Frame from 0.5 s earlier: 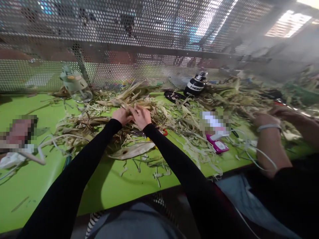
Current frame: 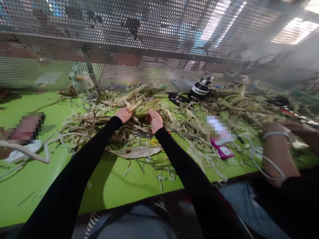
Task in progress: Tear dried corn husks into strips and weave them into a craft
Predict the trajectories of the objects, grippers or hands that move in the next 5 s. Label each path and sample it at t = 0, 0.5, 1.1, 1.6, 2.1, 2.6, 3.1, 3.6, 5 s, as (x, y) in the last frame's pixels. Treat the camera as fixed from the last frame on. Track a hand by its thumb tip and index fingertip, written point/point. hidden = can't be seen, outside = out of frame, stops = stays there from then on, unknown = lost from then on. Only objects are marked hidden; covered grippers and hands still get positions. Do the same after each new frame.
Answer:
bundle of tan corn husk strips: (130, 107) (129, 107) (129, 105) (131, 107) (134, 95) (131, 99) (135, 100) (139, 104) (143, 109)
pale ragged corn husk: hidden hidden hidden (191, 116) (162, 104) (152, 109) (157, 119) (156, 118) (155, 129)
left hand: (133, 110)/(132, 109) (137, 113)/(134, 113) (135, 111)/(132, 112) (134, 112)/(128, 110) (148, 101)/(145, 103) (145, 97)/(139, 104) (152, 106)/(143, 112) (154, 114)/(140, 120) (153, 117)/(151, 122)
right hand: (149, 109)/(148, 113) (149, 109)/(148, 111) (139, 135)/(136, 135) (192, 112)/(190, 115) (168, 98)/(165, 99) (159, 109)/(160, 110) (160, 111)/(160, 113) (162, 109)/(165, 113) (154, 122)/(154, 124)

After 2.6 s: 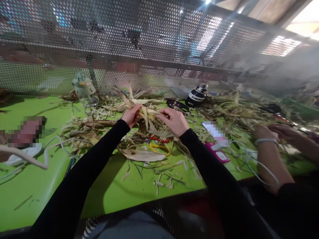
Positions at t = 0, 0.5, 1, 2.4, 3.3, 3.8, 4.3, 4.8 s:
bundle of tan corn husk strips: (130, 104) (134, 106) (138, 110) (141, 114) (96, 125) (125, 105) (85, 130) (87, 146)
pale ragged corn husk: (151, 114) (155, 123) (154, 123) (153, 133) (110, 124) (153, 111) (100, 130) (107, 136)
left hand: (143, 103)/(138, 109) (150, 112)/(141, 117) (151, 119)/(139, 125) (151, 122)/(149, 126) (119, 130)/(117, 135) (144, 117)/(139, 122) (100, 135)/(99, 143) (101, 146)/(103, 152)
right hand: (157, 115)/(158, 115) (158, 117)/(158, 118) (160, 115)/(163, 118) (152, 126)/(152, 129) (174, 126)/(174, 132) (153, 113)/(153, 109) (101, 122)/(106, 124) (109, 124)/(113, 128)

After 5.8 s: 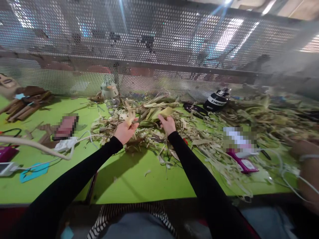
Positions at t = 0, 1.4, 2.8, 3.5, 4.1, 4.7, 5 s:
bundle of tan corn husk strips: (129, 120) hidden (124, 131) (131, 131) (133, 128) (131, 128) (130, 127)
pale green tapered corn husk: (166, 113) (148, 126) (145, 132) (154, 137) (136, 128) (141, 142) (140, 139)
right hand: (156, 114)/(158, 117) (149, 124)/(149, 127) (143, 133)/(141, 129) (152, 125)/(154, 124) (138, 138)/(138, 138) (138, 137)/(142, 137) (140, 136)/(142, 139)

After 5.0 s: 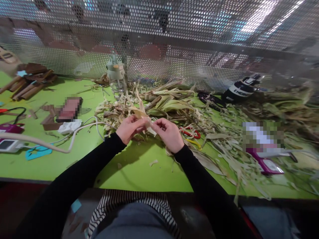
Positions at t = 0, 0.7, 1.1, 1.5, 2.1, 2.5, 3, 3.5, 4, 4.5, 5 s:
bundle of tan corn husk strips: (139, 114) (141, 116) (140, 117) (140, 118) (139, 120) (138, 115) (141, 118) (135, 116) (132, 112) (123, 106) (136, 117)
pale green tapered corn husk: (150, 127) (151, 125) (153, 123) (153, 125) (151, 124) (154, 116) (201, 106) (153, 140) (150, 136) (145, 129) (158, 113)
left hand: (147, 119)/(147, 117) (152, 126)/(149, 123) (151, 125)/(148, 124) (152, 126)/(148, 128) (147, 127)/(145, 129) (143, 121)/(142, 122) (153, 123)/(150, 124) (154, 122)/(153, 122) (148, 116)/(147, 120) (138, 107)/(139, 110) (155, 125)/(151, 127)
right hand: (150, 125)/(152, 128) (153, 124)/(155, 125) (154, 123)/(156, 124) (152, 123)/(154, 126) (151, 124)/(155, 126) (156, 121)/(159, 124) (200, 111)/(199, 113) (151, 136)/(154, 137) (150, 142)/(155, 140) (151, 146)/(153, 143) (154, 130)/(159, 129)

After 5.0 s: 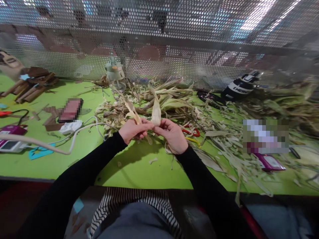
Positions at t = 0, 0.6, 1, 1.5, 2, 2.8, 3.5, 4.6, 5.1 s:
bundle of tan corn husk strips: (135, 116) (140, 121) (140, 122) (138, 122) (137, 122) (137, 121) (113, 106) (135, 118) (140, 121)
pale green tapered corn husk: (156, 112) (155, 117) (155, 117) (156, 115) (156, 114) (157, 117) (169, 121) (152, 116) (162, 113)
left hand: (153, 123)/(149, 125) (153, 132)/(149, 129) (153, 131)/(150, 129) (151, 131)/(149, 130) (151, 129)/(150, 130) (149, 131)/(149, 130) (129, 105)/(128, 106) (159, 127)/(149, 128) (154, 132)/(152, 127)
right hand: (152, 128)/(157, 127) (150, 128)/(154, 129) (154, 126)/(154, 126) (150, 128)/(154, 129) (152, 127)/(153, 127) (151, 131)/(152, 129) (176, 132)/(179, 130) (151, 130)/(156, 131) (159, 122)/(160, 126)

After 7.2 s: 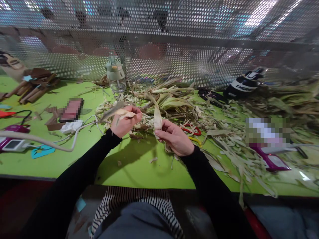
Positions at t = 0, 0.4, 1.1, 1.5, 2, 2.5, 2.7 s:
bundle of tan corn husk strips: (125, 114) (131, 121) (130, 119) (118, 108) (140, 128) stops
pale green tapered corn husk: (158, 118) (159, 133) (186, 129) (193, 127) (163, 134) (164, 133) (164, 131)
left hand: (142, 113)/(139, 115) (149, 121)/(145, 121) (143, 124)/(141, 125) (138, 107)/(135, 112) (164, 138)/(156, 138) (162, 139)/(156, 139) (161, 136)/(154, 137)
right hand: (154, 131)/(157, 129) (158, 122)/(155, 128) (190, 107)/(183, 110) (202, 105)/(186, 108) (168, 114)/(156, 118) (176, 110)/(169, 116) (179, 110)/(170, 114)

